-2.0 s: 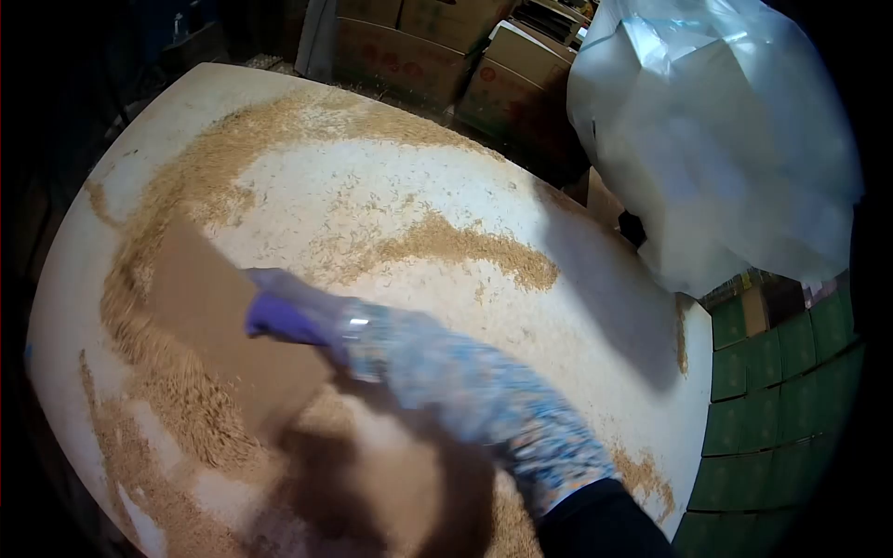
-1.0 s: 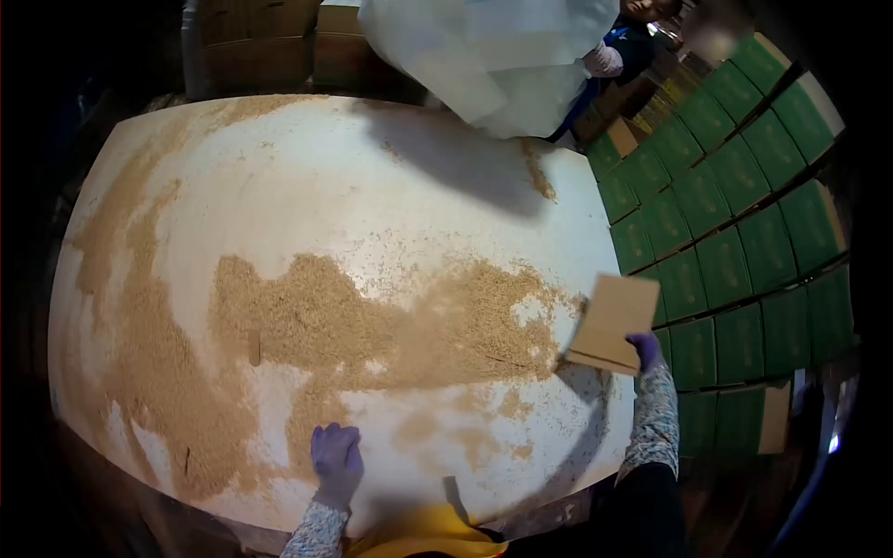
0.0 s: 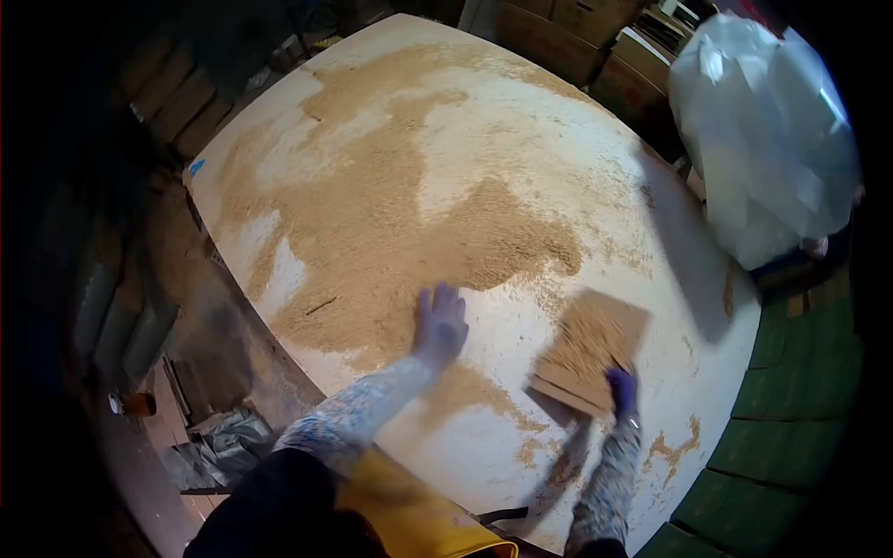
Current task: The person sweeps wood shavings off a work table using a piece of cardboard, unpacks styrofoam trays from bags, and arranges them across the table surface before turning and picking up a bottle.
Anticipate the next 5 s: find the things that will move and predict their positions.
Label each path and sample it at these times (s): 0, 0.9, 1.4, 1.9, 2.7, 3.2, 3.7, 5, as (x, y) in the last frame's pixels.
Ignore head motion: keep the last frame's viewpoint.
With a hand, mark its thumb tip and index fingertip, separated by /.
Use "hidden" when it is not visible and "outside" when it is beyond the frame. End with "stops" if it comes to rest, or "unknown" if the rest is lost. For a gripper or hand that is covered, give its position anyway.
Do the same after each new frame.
brown cardboard piece: (590, 352) (363, 187) (347, 277) (519, 220) (237, 125) (359, 188) (452, 140) (310, 94)
left hand: (474, 334)/(476, 313) (190, 216)/(191, 204) (285, 337)/(296, 320) (232, 301)/(239, 288) (237, 154)/(238, 150) (242, 175)/(250, 171) (251, 134)/(249, 123) (244, 135)/(248, 127)
right hand: (610, 376)/(610, 370) (365, 199)/(380, 193) (372, 292)/(379, 289) (529, 236)/(528, 238) (253, 114)/(254, 112) (352, 194)/(352, 198) (449, 147)/(448, 151) (321, 97)/(323, 100)

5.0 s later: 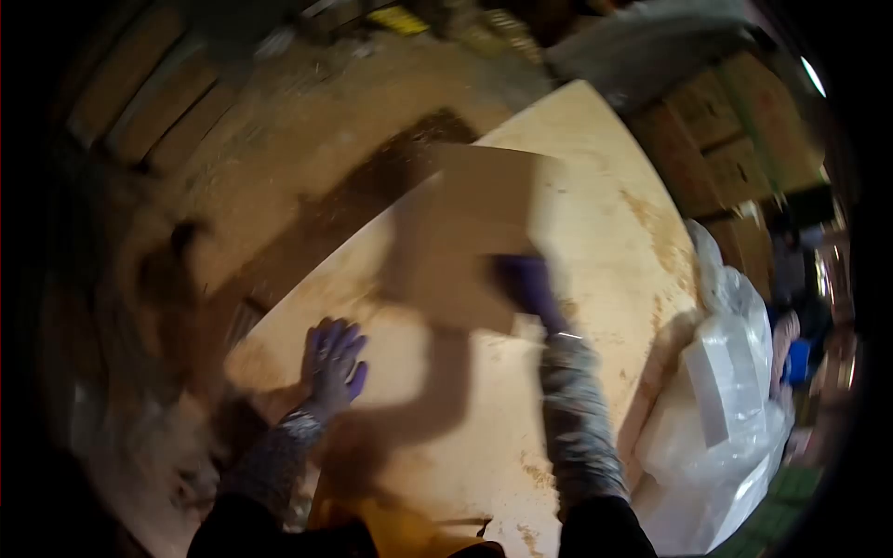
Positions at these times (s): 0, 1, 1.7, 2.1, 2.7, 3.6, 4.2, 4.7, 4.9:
brown cardboard piece: (467, 237) (516, 550) outside outside hidden hidden hidden hidden hidden
large clear plastic bag: (712, 418) (712, 418) (712, 418) (712, 418) (712, 418) (712, 418) (722, 493) outside outside
left hand: (366, 370)/(369, 346) (285, 495)/(278, 477) outside outside outside outside/(619, 553) (717, 545)/(719, 537) unknown
right hand: (500, 270)/(503, 274) (522, 557)/(526, 554) outside outside outside outside outside outside/(669, 551) (655, 557)/(667, 547)

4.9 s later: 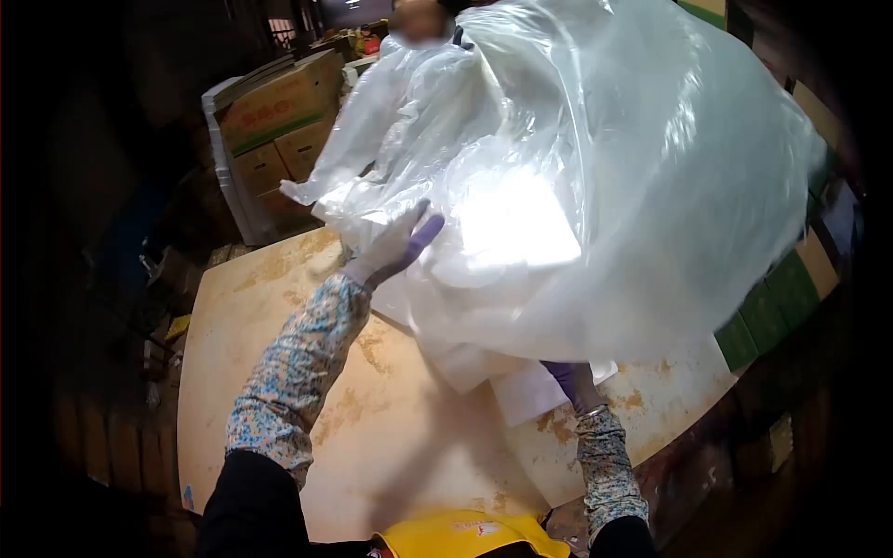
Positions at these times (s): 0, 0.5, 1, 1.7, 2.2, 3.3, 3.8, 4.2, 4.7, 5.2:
large clear plastic bag: (572, 188) (372, 173) stops
white styrofoam tray: hidden hidden (586, 446) (586, 446) (565, 461) (571, 449) (596, 440) (594, 439) (569, 442) (555, 441)
white styrofoam tray: hidden hidden hidden (489, 414) (489, 414) (498, 470) (523, 461) (524, 462) (497, 462) (480, 458)
white styrofoam tray: hidden (531, 363) (536, 349) (434, 402) (434, 402) (434, 402) (396, 395) (431, 460) (424, 461) (424, 461)
white styrofoam tray: hidden (444, 368) (441, 379) (379, 451) (337, 465) (337, 465) (337, 465) (337, 465) (333, 467) (340, 462)
white styrofoam tray: hidden hidden hidden (269, 488) (269, 488) (269, 488) (269, 488) (269, 488) (269, 488) (251, 478)
left hand: (446, 222)/(427, 201) (423, 301)/(425, 291) (444, 439)/(424, 402) (398, 495)/(369, 472) (439, 479)/(436, 448) (460, 462)/(442, 436) (434, 452)/(424, 432) (407, 501)/(400, 495) (358, 522)/(355, 506) (296, 497)/(283, 500)
right hand: (540, 352)/(566, 318) (552, 346)/(564, 327) (542, 394)/(544, 375) (480, 484)/(490, 443) (527, 516)/(525, 489) (541, 522)/(535, 503) (558, 509)/(559, 496) (562, 506)/(564, 495) (537, 509)/(535, 497) (521, 509)/(518, 498)

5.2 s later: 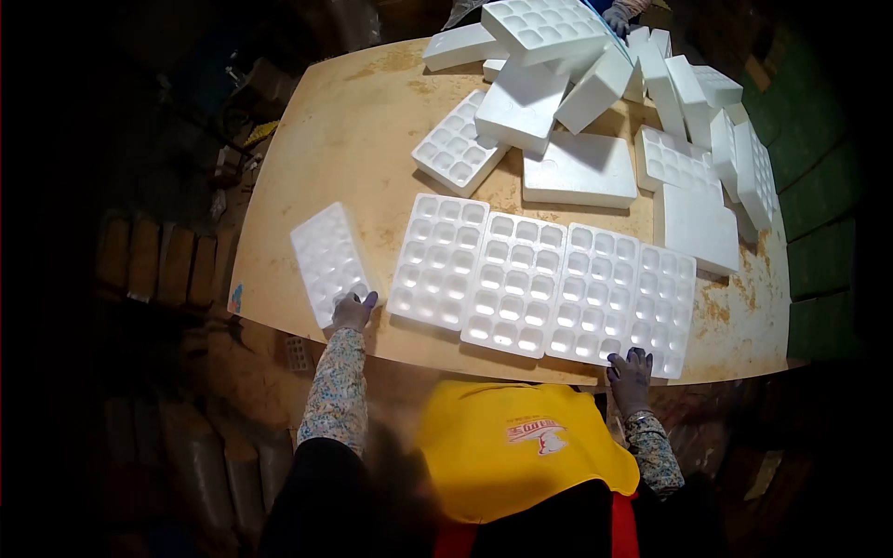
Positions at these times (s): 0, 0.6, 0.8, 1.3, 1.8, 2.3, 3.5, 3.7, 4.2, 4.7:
white styrofoam tray: (661, 310) (620, 312) (612, 312) (516, 260) (478, 268) (485, 276) (473, 276) stops
white styrofoam tray: (596, 294) (548, 293) (539, 298) (449, 252) (414, 259) (420, 263) (430, 263) stops
white styrofoam tray: (515, 285) (486, 280) (478, 286) (424, 260) (394, 260) (391, 260) (374, 250) stops
white styrofoam tray: (438, 261) (396, 252) (392, 269) (370, 249) (342, 251) (342, 252) (329, 242) stops
white styrofoam tray: (331, 262) (323, 238) (323, 257) (322, 242) (293, 241) (294, 243) (285, 239) stops
white styrofoam tray: (459, 141) (459, 141) (459, 141) (459, 141) (459, 141) (459, 141) (459, 141) (524, 145) (580, 183) (604, 201)
white styrofoam tray: (579, 169) (579, 169) (579, 169) (579, 169) (579, 169) (579, 169) (579, 169) (605, 171) (627, 231) (643, 242)
white styrofoam tray: (698, 230) (698, 230) (698, 230) (698, 230) (698, 230) (698, 230) (698, 230) (698, 230) (698, 230) (750, 254)
left hand: (375, 294)/(357, 296) (353, 311)/(357, 294) (353, 318)/(354, 308) (341, 283)/(343, 277) (309, 283)/(313, 276) (311, 284)/(314, 277) (513, 203)/(520, 180) (516, 187)/(520, 164) (561, 229)/(569, 224) (599, 272)/(605, 246)
right hand: (610, 369)/(613, 355) (564, 368)/(568, 355) (557, 370)/(557, 358) (464, 309)/(463, 299) (425, 310)/(425, 304) (428, 316)/(429, 309) (585, 191)/(588, 167) (614, 194)/(617, 172) (663, 250)/(673, 245) (733, 272)/(744, 266)

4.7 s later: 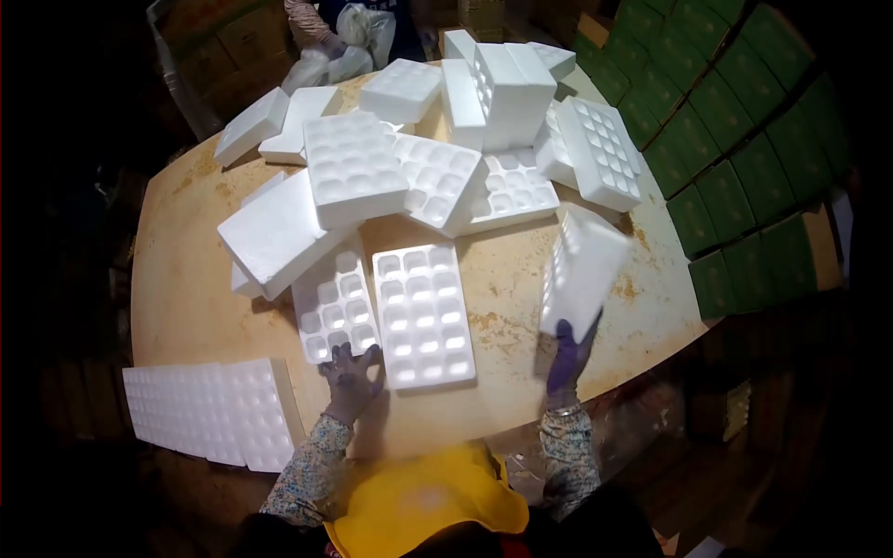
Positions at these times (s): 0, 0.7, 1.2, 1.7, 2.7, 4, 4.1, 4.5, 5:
white styrofoam tray: (335, 304) (397, 328) (397, 328) (397, 328) (471, 321) (114, 307) (134, 314) (151, 325) (149, 328)
white styrofoam tray: (423, 315) (423, 315) (477, 323) (548, 317) (550, 313) (146, 288) (165, 300) (187, 315) (178, 316)
white styrofoam tray: (583, 276) (557, 323) (560, 332) (620, 326) (619, 310) (146, 294) (165, 307) (186, 315) (177, 315)
white styrofoam tray: (283, 230) (317, 263) (336, 285) (383, 314) (383, 325) (95, 324) (111, 327) (125, 331) (124, 335)
left hand: (374, 376)/(370, 345) (307, 306)/(289, 310) (330, 336)/(350, 333) (363, 393)/(332, 372) (417, 402)/(430, 368) (111, 358)/(110, 348) (123, 357)/(123, 349) (136, 361)/(136, 356) (131, 366)/(135, 361)
right hand: (557, 318)/(579, 296) (514, 392)/(528, 357) (514, 393)/(515, 380) (585, 376)/(583, 364) (584, 377)/(582, 361) (153, 349)/(153, 340) (164, 354)/(167, 346) (182, 358)/(188, 356) (175, 359)/(179, 354)

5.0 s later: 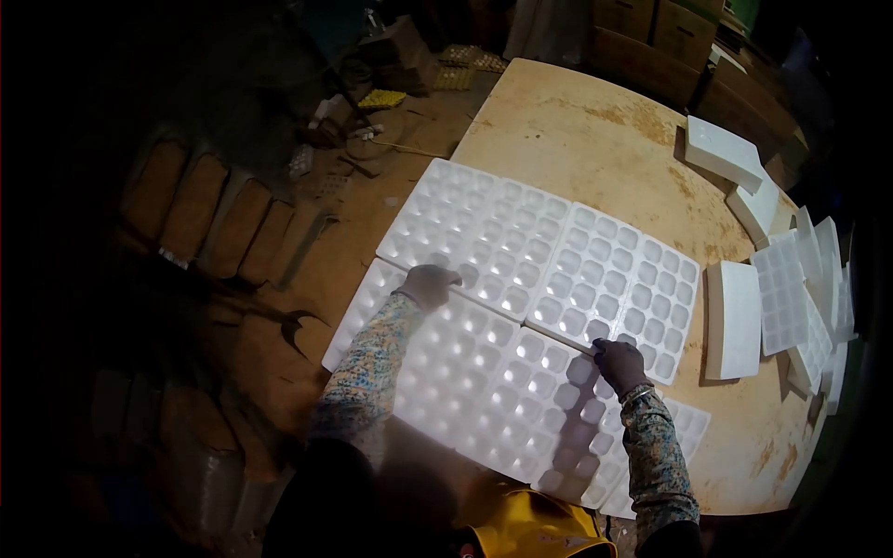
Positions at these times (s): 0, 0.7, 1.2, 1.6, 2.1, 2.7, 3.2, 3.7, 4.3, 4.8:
white styrofoam tray: (513, 251) (584, 281) (584, 281) (584, 281) (584, 281) (584, 281) (584, 281) (584, 281) (584, 281) hidden
white styrofoam tray: (583, 276) (650, 313) (650, 313) (650, 313) (650, 313) (650, 313) (650, 313) (650, 313) (650, 313) hidden
white styrofoam tray: (440, 220) (501, 245) (501, 245) (501, 245) (501, 245) (501, 245) (501, 245) (501, 245) (501, 245) hidden
white styrofoam tray: (733, 319) (733, 319) (737, 322) (722, 327) (703, 341) (712, 340) stops
white styrofoam tray: (781, 293) (781, 293) (781, 293) (781, 293) (781, 293) (781, 293) (747, 329) (764, 399) (754, 427) (774, 436)
white styrofoam tray: (812, 346) (812, 346) (812, 346) (812, 346) (812, 346) (815, 343) (791, 433) (775, 455) (775, 455) (770, 440)
white styrofoam tray: (812, 372) (812, 372) (812, 372) (812, 372) (812, 372) (812, 372) (812, 372) (804, 388) (788, 435) (796, 425)
left hand: (446, 283)/(457, 280) (480, 336)/(498, 319) (667, 534)/(670, 520) (600, 534)/(590, 525) (589, 513)/(572, 503) (755, 451)/(755, 434) (774, 402)/(788, 369) (765, 463)/(780, 435) (746, 474)/(757, 457) (775, 478)/(784, 456)
right hand: (599, 352)/(597, 342) (684, 441)/(699, 415) (722, 375)/(741, 346) (754, 384)/(751, 366) (722, 386)/(735, 362) (811, 393)/(816, 383) (792, 471)/(794, 460) (800, 428)/(802, 423) (800, 463)/(801, 454) (796, 451)/(803, 436)

